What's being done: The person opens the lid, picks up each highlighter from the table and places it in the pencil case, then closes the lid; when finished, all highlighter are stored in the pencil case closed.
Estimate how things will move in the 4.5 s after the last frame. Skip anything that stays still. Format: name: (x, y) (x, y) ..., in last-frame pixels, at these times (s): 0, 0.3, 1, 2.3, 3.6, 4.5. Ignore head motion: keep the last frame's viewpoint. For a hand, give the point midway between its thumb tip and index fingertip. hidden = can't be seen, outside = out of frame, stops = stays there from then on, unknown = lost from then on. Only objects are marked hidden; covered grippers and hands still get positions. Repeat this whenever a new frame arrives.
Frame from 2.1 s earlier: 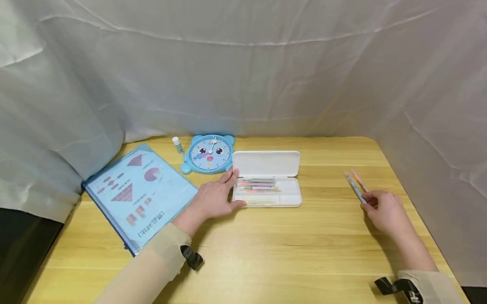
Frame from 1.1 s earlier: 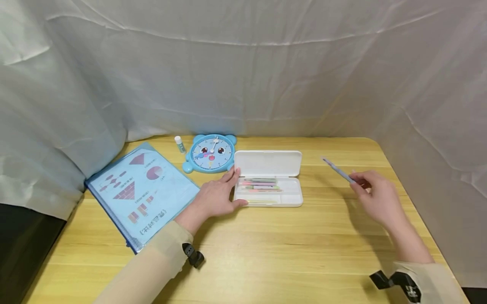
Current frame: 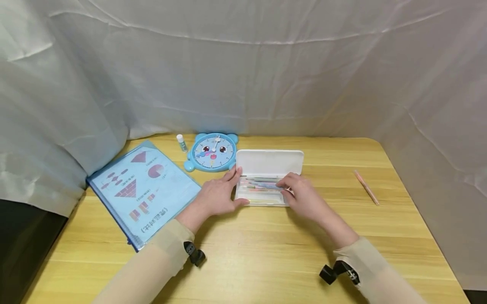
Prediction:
blue highlighter: (266, 185) (262, 194) stops
orange highlighter: (367, 187) (367, 187) (367, 187) (367, 187) (341, 164) (268, 179)
right hand: (280, 189) (273, 194) (274, 197) (376, 187) (352, 172) (283, 185)

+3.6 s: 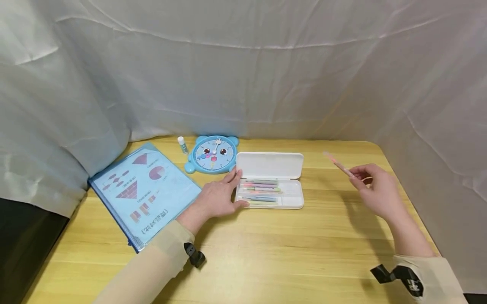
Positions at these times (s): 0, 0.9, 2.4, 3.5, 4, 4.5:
orange highlighter: (340, 166) (268, 181) (262, 193) stops
right hand: (351, 175) (282, 187) (272, 194) (302, 159) (301, 163) (301, 164)

